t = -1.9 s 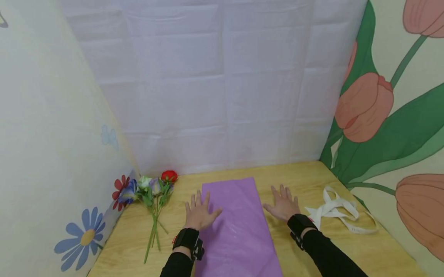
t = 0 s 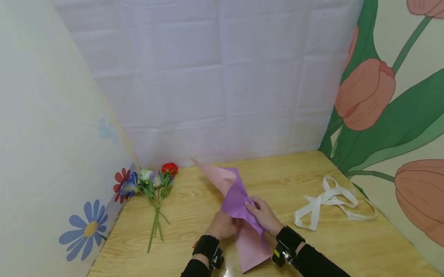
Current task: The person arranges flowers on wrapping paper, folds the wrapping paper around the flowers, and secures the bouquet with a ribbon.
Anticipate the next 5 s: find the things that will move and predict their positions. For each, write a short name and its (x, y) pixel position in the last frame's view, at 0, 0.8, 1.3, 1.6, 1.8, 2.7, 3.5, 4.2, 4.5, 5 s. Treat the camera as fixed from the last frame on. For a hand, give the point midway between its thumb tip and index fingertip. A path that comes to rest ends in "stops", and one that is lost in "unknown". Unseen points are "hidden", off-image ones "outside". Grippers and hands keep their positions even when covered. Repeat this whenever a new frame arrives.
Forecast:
pale green-white rose: (146, 178) (146, 178) (146, 178) (146, 178) (146, 178) (151, 161) (234, 164) (230, 165) stops
left hand: (233, 218) (222, 227) (223, 227) (223, 229) (200, 216) (161, 208) (232, 208) (192, 197) unknown
right hand: (239, 205) (272, 208) (273, 186) (254, 214) (255, 217) (254, 217) unknown

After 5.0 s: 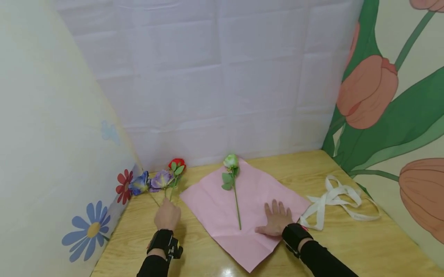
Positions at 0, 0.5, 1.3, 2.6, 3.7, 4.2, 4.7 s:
red rose: (177, 167) (234, 149) (246, 161) (251, 159) stops
blue flower: (140, 184) (140, 184) (140, 184) (139, 177) (237, 160) stops
left hand: (165, 208) (223, 194) (230, 203) (156, 208) (232, 199) (202, 191) (154, 215)

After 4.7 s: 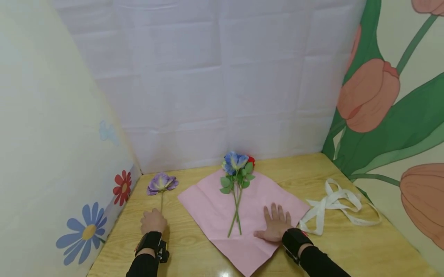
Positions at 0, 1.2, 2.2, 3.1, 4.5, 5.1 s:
purple flower: (162, 184) (224, 167) (221, 170) (224, 171) stops
left hand: (152, 217) (230, 203) (229, 202) (225, 204) (216, 230) (225, 227)

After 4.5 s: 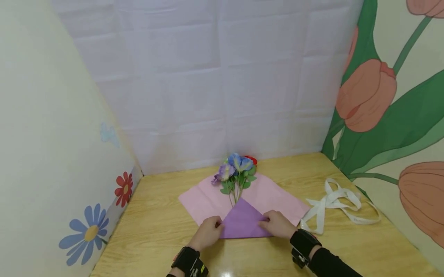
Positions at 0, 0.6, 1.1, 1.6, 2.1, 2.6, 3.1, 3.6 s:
left hand: (218, 229) (227, 227) (238, 233) (236, 242) (236, 244) (222, 245) (229, 240) (207, 233)
right hand: (256, 227) (241, 230) (237, 241) (254, 239) (234, 242) (234, 243) (257, 239) (246, 236)

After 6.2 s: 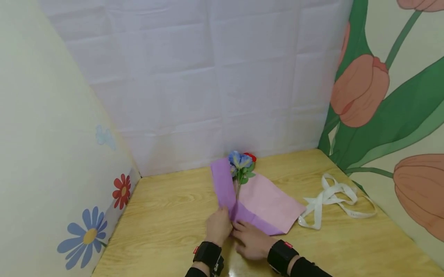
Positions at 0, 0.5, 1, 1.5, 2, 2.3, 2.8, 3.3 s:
left hand: (221, 220) (231, 226) (223, 213) (211, 199) (215, 185) (211, 184) (233, 215) (236, 220)
right hand: (226, 241) (235, 221) (229, 225) (226, 234) (225, 237) (225, 238) (227, 240) (281, 237)

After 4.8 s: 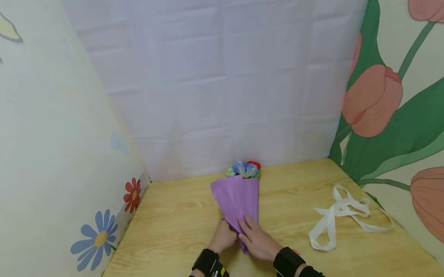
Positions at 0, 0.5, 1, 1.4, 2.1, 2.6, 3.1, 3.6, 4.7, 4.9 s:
pink and purple wrapping paper: hidden (236, 208) (234, 209) (232, 207) (230, 210) (203, 211) (177, 215) stops
pale green-white rose: (231, 172) (231, 172) (231, 172) (231, 172) (231, 172) (204, 175) (178, 180) stops
red rose: (255, 165) (255, 165) (255, 165) (255, 165) (255, 165) (229, 169) (205, 172) stops
blue flower: (244, 169) (244, 169) (244, 169) (244, 169) (244, 169) (217, 172) (191, 177) stops
white ribbon: (342, 213) (342, 213) (342, 213) (342, 213) (342, 213) (342, 213) (341, 213) (326, 222) (270, 233) (271, 233)

